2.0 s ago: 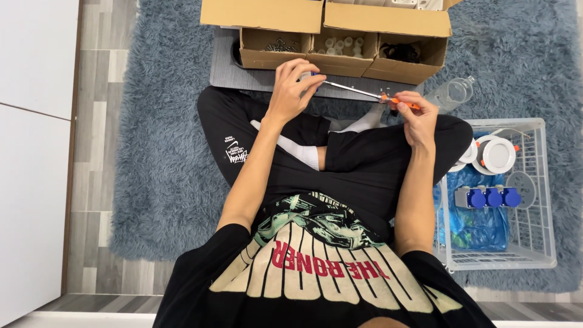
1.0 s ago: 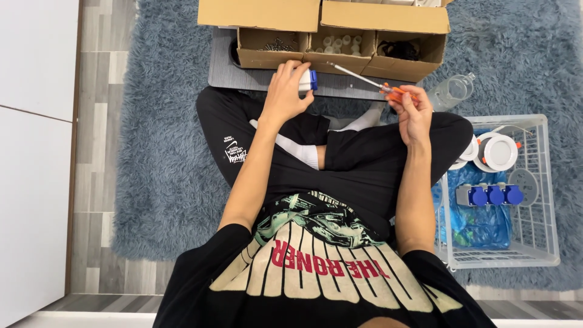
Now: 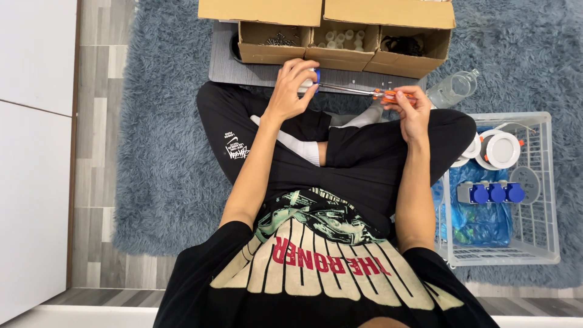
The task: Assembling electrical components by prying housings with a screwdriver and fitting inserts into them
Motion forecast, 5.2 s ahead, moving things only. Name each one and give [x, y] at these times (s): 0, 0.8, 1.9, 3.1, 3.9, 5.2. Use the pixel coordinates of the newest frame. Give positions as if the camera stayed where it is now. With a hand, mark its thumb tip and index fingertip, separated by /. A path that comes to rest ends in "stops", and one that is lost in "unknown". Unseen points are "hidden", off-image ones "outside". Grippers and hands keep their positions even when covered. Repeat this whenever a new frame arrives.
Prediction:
left hand: [317, 87]/[315, 81] [316, 86]/[315, 82] [312, 91]/[317, 77] [317, 91]/[320, 76] [299, 46]/[296, 45] [320, 92]/[318, 84]
right hand: [399, 92]/[397, 90] [389, 97]/[389, 95] [387, 93]/[385, 92] [396, 89]/[393, 92] [407, 91]/[400, 92] [406, 93]/[405, 91]

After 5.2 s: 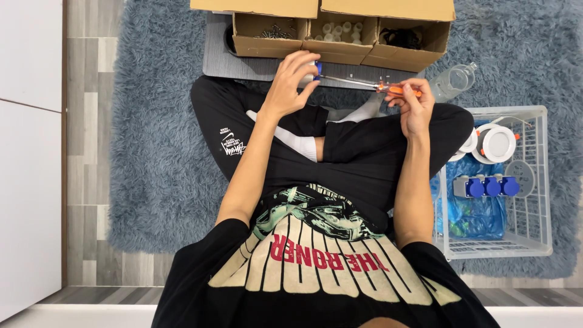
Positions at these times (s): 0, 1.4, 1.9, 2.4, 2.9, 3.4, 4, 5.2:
left hand: [318, 84]/[316, 76] [313, 83]/[318, 75] [313, 82]/[318, 75] [315, 82]/[319, 76] [319, 79]/[319, 71] [323, 73]/[324, 69] [295, 44]/[291, 47] [314, 88]/[317, 74]
right hand: [406, 85]/[405, 83] [392, 90]/[392, 85] [390, 89]/[391, 85] [391, 88]/[389, 89] [398, 90]/[398, 88] [404, 89]/[403, 86] [408, 88]/[407, 84] [409, 85]/[407, 85]

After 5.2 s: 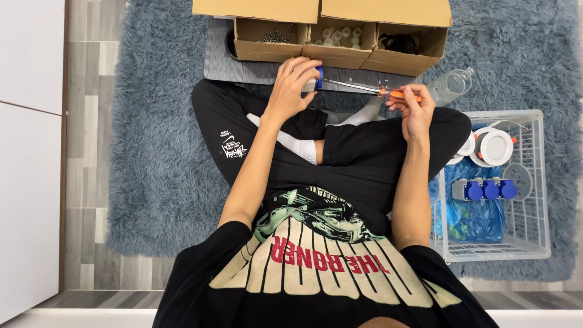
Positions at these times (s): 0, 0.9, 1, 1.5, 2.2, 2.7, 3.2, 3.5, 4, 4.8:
orange-handled screwdriver: [374, 90] [369, 94] [369, 94] [369, 91] [366, 96] [367, 95] [372, 93] [375, 91] [318, 154] [305, 196]
left hand: [313, 92]/[317, 78] [319, 85]/[318, 80] [319, 85]/[318, 80] [318, 85]/[320, 81] [314, 88]/[317, 83] [316, 87]/[317, 83] [320, 83]/[320, 76] [321, 75]/[321, 71] [282, 38]/[276, 44] [143, 136]/[145, 147]
right hand: [407, 89]/[404, 89] [399, 88]/[391, 97] [398, 89]/[391, 99] [389, 96]/[390, 86] [392, 89]/[386, 90] [395, 90]/[387, 94] [398, 91]/[395, 93] [402, 91]/[397, 92] [344, 151]/[341, 148] [553, 177]/[537, 195]

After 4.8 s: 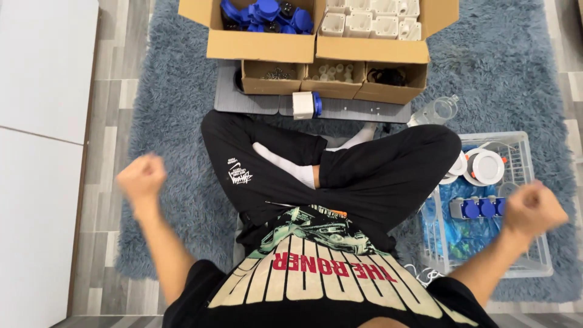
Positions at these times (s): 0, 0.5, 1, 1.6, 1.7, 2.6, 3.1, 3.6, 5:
blue socket insert with flip lid: [317, 104] [317, 104] [310, 111] [306, 107] [304, 105] [306, 99] [313, 98] [298, 69] [287, 66]
thin black gasket: hidden hidden hidden hidden hidden hidden [324, 133] [393, 85] hidden
left hand: [150, 159]/[152, 169] [93, 219]/[99, 229] [313, 132]/[317, 108] [297, 137]/[311, 124] [298, 136]/[311, 123] [311, 139]/[314, 120] [322, 142]/[318, 126] [310, 122]/[293, 107] [271, 108]/[291, 105]
right hand: [537, 182]/[524, 200] [555, 231]/[550, 243] [314, 185]/[325, 189] [301, 221]/[304, 217] [306, 213]/[309, 209] [328, 129]/[326, 121] [330, 123]/[325, 121] [408, 84]/[403, 81] [338, 227]/[337, 221]

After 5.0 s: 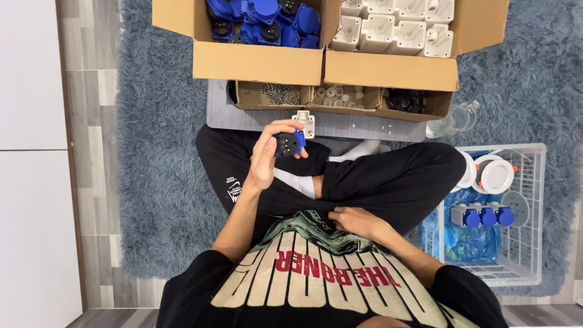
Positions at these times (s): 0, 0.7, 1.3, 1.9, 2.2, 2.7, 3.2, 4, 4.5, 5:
orange-handled screwdriver: hidden [344, 195] [336, 167] [335, 166] [330, 169] [321, 176] [323, 172] [320, 172] [319, 172] [321, 180]
blue socket insert with flip lid: [290, 144] [276, 142] [275, 145] [276, 148] [274, 147] [270, 146] [270, 141] [270, 140] [267, 136] [276, 141]
left hand: [269, 137]/[293, 131] [265, 131]/[281, 134] [286, 134]/[286, 138] [289, 134]/[287, 143] [288, 133]/[285, 144] [284, 129]/[282, 143] [286, 126]/[282, 138] [283, 126]/[280, 140] [280, 120]/[277, 136] [288, 125]/[283, 142]
right hand: [336, 229]/[335, 222] [353, 203]/[348, 202] [351, 179]/[348, 169] [349, 177]/[348, 164] [343, 180]/[338, 172] [337, 184]/[329, 179] [336, 184]/[329, 176] [332, 183]/[328, 175] [332, 186]/[327, 177] [335, 183]/[325, 192]

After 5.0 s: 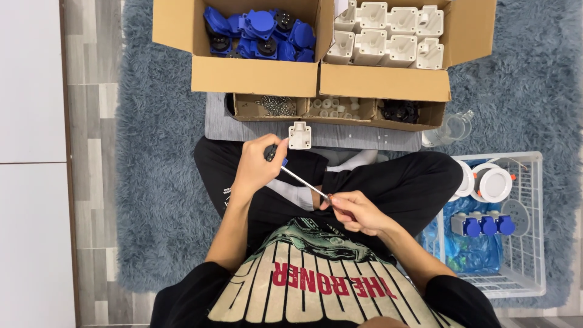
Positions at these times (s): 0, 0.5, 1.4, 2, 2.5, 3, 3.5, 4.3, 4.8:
orange-handled screwdriver: [320, 192] [315, 194] [309, 225] [316, 229] stops
blue socket insert with flip lid: [275, 155] [273, 153] [277, 151] [304, 164] [318, 171] [318, 181] [319, 186] [317, 187] [313, 186]
left hand: [287, 140]/[281, 156] [285, 138]/[282, 154] [298, 160]/[288, 136] [303, 150]/[316, 152] [315, 156]/[333, 160] [307, 156]/[322, 172] [313, 168]/[323, 191] [310, 167]/[318, 196] [306, 159]/[320, 189]
right hand: [334, 196]/[325, 205] [330, 197]/[319, 209] [323, 228]/[321, 222] [329, 228]/[325, 221] [314, 183]/[322, 151] [315, 198]/[319, 166] [342, 178]/[328, 173] [342, 174]/[323, 175] [313, 209]/[314, 174]

